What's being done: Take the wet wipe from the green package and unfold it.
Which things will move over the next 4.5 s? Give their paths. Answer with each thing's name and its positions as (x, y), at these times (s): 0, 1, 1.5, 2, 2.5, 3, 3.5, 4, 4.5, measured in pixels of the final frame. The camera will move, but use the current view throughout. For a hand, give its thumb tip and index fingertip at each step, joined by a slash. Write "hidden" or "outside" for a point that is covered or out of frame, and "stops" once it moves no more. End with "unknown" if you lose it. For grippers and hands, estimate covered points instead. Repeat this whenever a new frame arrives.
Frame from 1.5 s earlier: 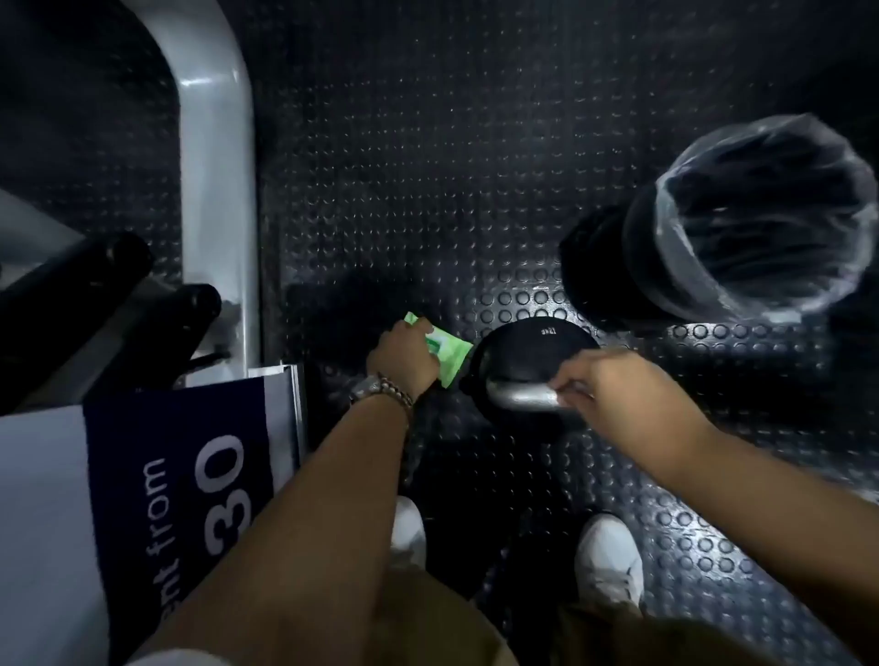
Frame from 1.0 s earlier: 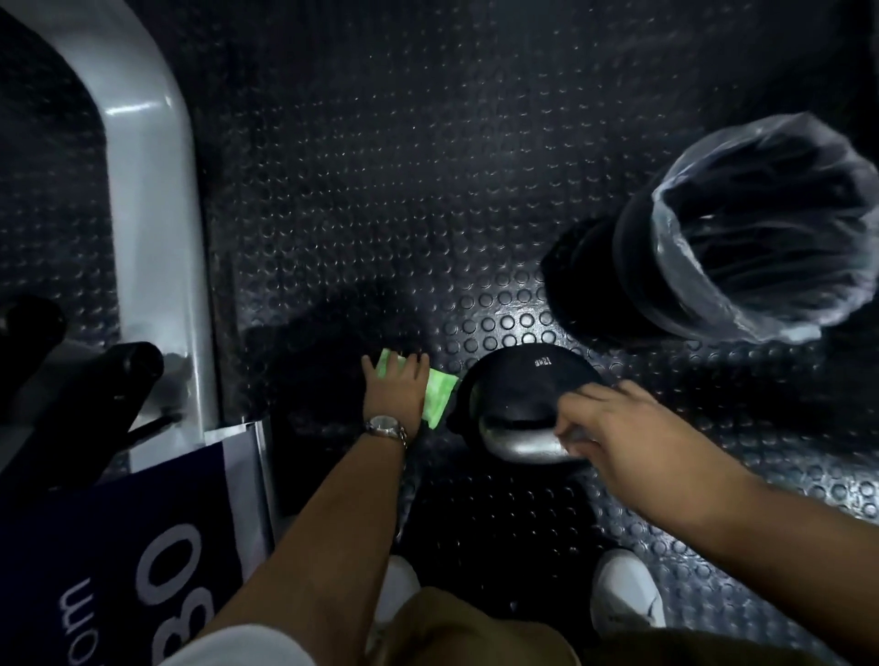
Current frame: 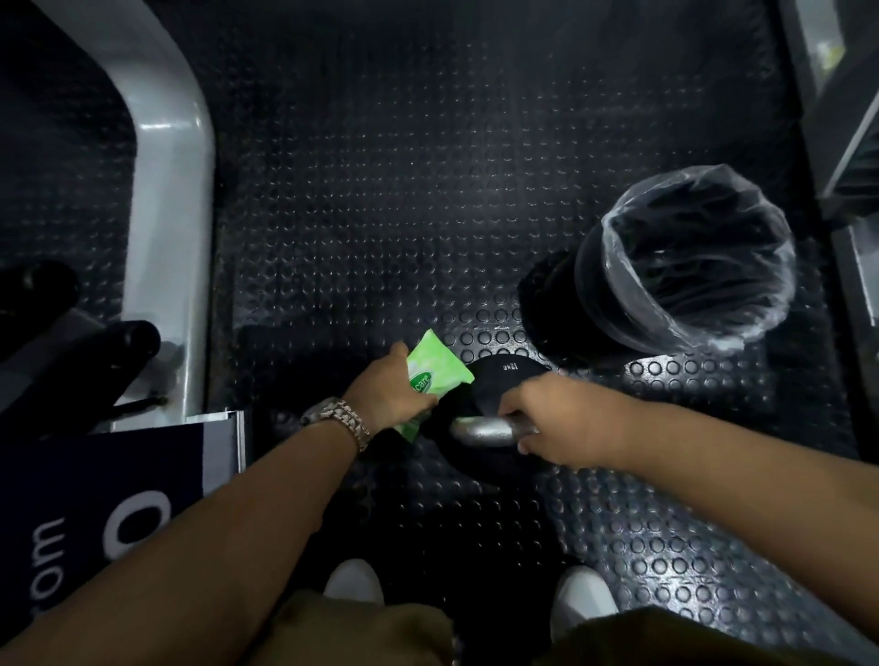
green wet wipe package: (429, 378) (421, 351) (520, 528) outside (570, 665) (565, 601) (616, 640) (570, 620) (563, 634)
left hand: (435, 400)/(410, 363) (438, 410)/(396, 355) outside/(520, 655) outside outside outside outside outside outside
right hand: (520, 449)/(504, 426) (525, 459)/(527, 423) (775, 652)/(774, 556) outside outside outside outside outside outside

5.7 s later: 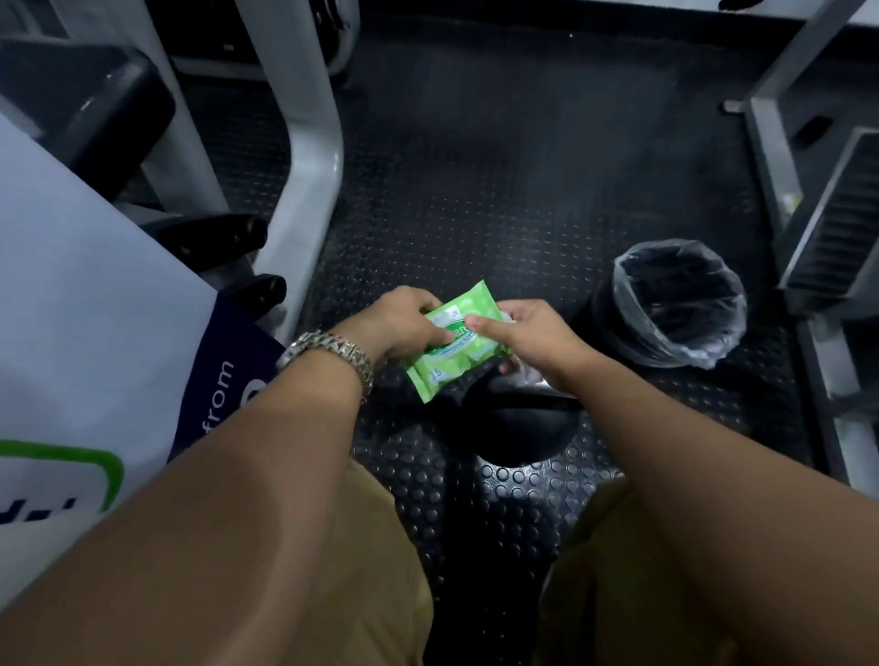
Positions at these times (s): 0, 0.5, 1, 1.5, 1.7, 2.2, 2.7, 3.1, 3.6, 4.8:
green wet wipe package: (457, 339) (457, 372) (458, 369) (450, 367) stops
white wet wipe: (523, 371) (549, 365) (562, 360) (557, 362) (563, 323) (602, 323) (660, 284) (661, 258) (639, 201) (584, 260)
left hand: (451, 334)/(446, 322) (433, 366)/(437, 367) (443, 366)/(451, 355) (476, 321)/(461, 315) (523, 300)/(517, 296) (598, 325)/(597, 310) (649, 280)/(630, 250) (671, 217)/(661, 226) (621, 191)/(615, 190) (605, 221)/(593, 236)
right hand: (468, 316)/(471, 331) (551, 382)/(541, 378) (542, 388)/(551, 376) (544, 387)/(555, 376) (531, 336)/(551, 329) (621, 310)/(607, 284) (726, 265)/(715, 256) (702, 244)/(683, 235) (675, 167)/(667, 185) (662, 216)/(651, 208)

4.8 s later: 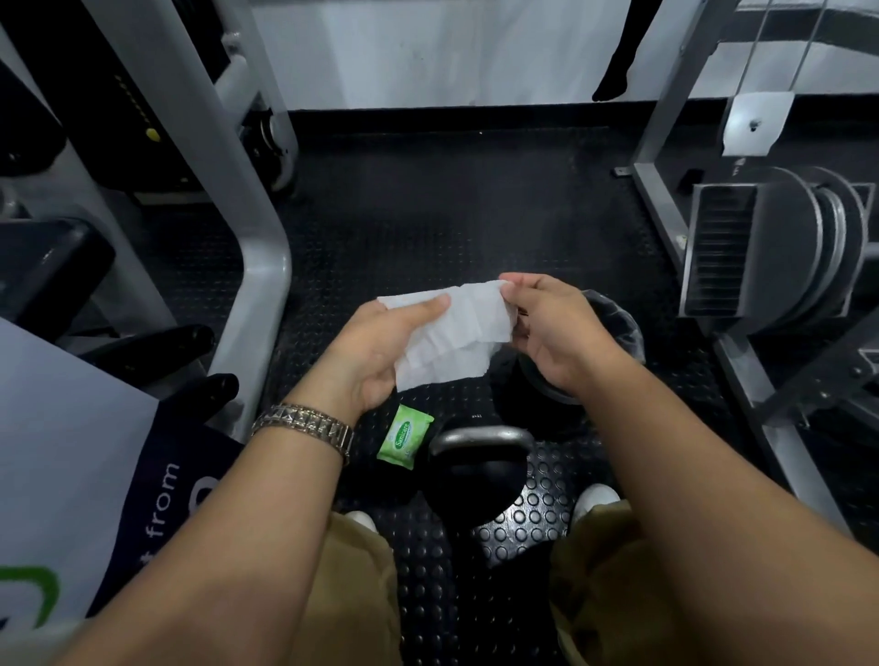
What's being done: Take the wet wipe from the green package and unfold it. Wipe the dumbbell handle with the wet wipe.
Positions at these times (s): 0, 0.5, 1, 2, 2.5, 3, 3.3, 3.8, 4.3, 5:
white wet wipe: (450, 331) (420, 367) (429, 427) (441, 471) (442, 462) (455, 455) (446, 451) (446, 450) (448, 451) (440, 455)
left hand: (449, 302)/(452, 312) (418, 364)/(420, 387) (424, 425)/(428, 438) (430, 398)/(451, 444) (425, 394)/(453, 433) (427, 395)/(445, 431) (432, 392)/(456, 438) (449, 387)/(462, 442) (436, 405)/(472, 429) (434, 403)/(464, 432)
right hand: (505, 289)/(498, 284) (489, 441)/(489, 436) (495, 470)/(480, 426) (486, 476)/(473, 422) (490, 475)/(468, 421) (495, 461)/(463, 424) (496, 441)/(471, 431) (480, 438)/(472, 435) (491, 442)/(479, 429) (511, 466)/(480, 432)

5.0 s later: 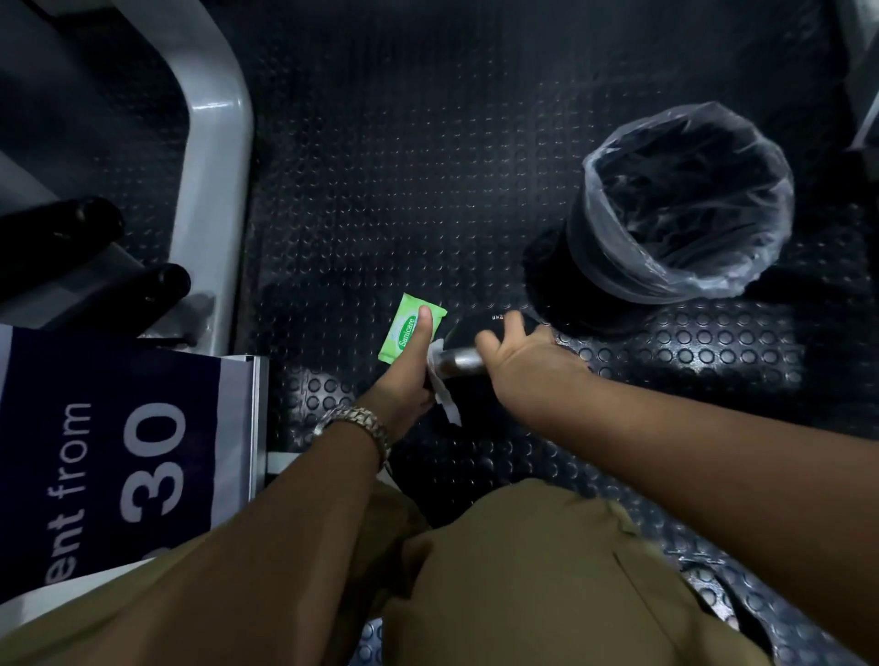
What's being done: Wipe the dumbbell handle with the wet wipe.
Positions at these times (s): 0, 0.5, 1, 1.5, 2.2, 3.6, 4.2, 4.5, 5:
white wet wipe: (441, 383) (450, 396) (446, 395) (450, 396) (459, 397) (453, 395) (454, 395) (441, 375) (443, 378)
left hand: (430, 312)/(477, 348) (442, 310)/(472, 350) (444, 313)/(464, 347) (439, 319)/(468, 355) (441, 325)/(472, 360) (448, 306)/(464, 344) (439, 312)/(458, 354) (437, 286)/(447, 345) (425, 295)/(468, 344)
right hand: (542, 400)/(501, 348) (543, 419)/(497, 351) (538, 417)/(495, 349) (545, 412)/(495, 351) (541, 414)/(494, 352) (533, 411)/(493, 353) stops

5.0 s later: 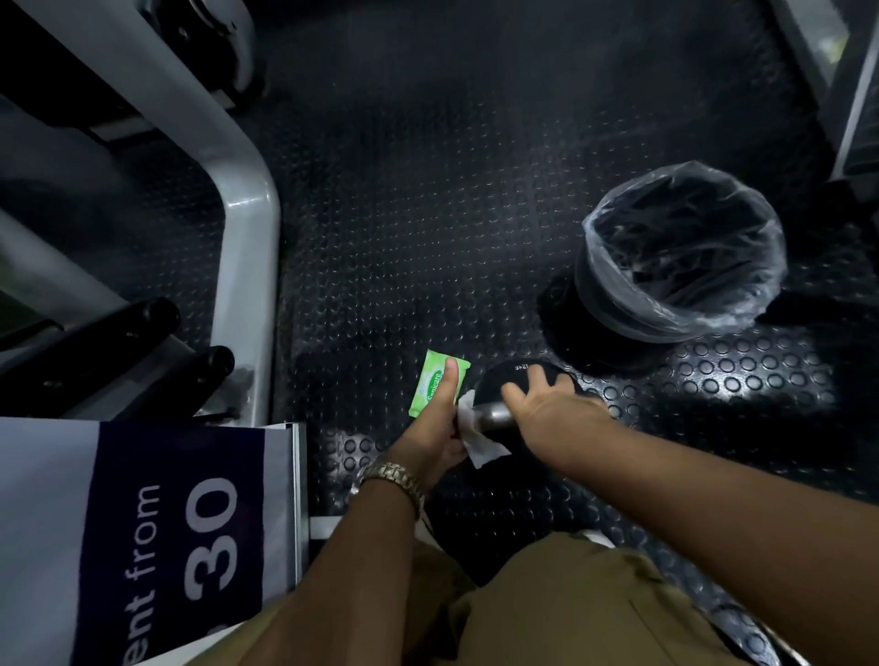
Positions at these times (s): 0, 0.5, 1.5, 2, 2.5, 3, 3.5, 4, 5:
left hand: (453, 359)/(497, 399) (461, 360)/(487, 402) (458, 368)/(485, 399) (441, 372)/(488, 412) (470, 363)/(494, 402) (480, 368)/(512, 413) (482, 366)/(493, 404) (467, 366)/(525, 426) (461, 364)/(491, 392)

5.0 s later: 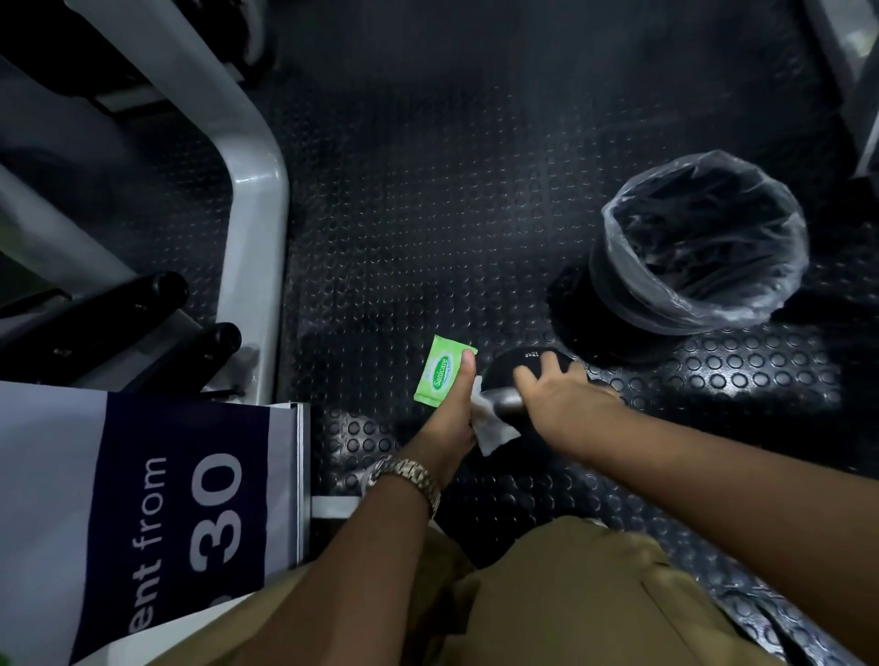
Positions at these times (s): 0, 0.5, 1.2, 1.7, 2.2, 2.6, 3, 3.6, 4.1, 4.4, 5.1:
left hand: (475, 347)/(502, 378) (464, 349)/(491, 387) (462, 335)/(503, 385) (459, 364)/(506, 393) (519, 346)/(525, 394) (516, 346)/(504, 379) (525, 350)/(527, 382) (516, 339)/(516, 394) (533, 346)/(537, 401) (526, 344)/(513, 392) (539, 336)/(517, 370)
right hand: (583, 443)/(533, 390) (587, 443)/(535, 392) (582, 443)/(533, 392) (580, 437)/(535, 392) (564, 438)/(529, 381) (569, 445)/(528, 384) (566, 447)/(523, 376) (573, 446)/(529, 385) (558, 438)/(522, 369) (561, 448)/(520, 373) (553, 439)/(520, 372)

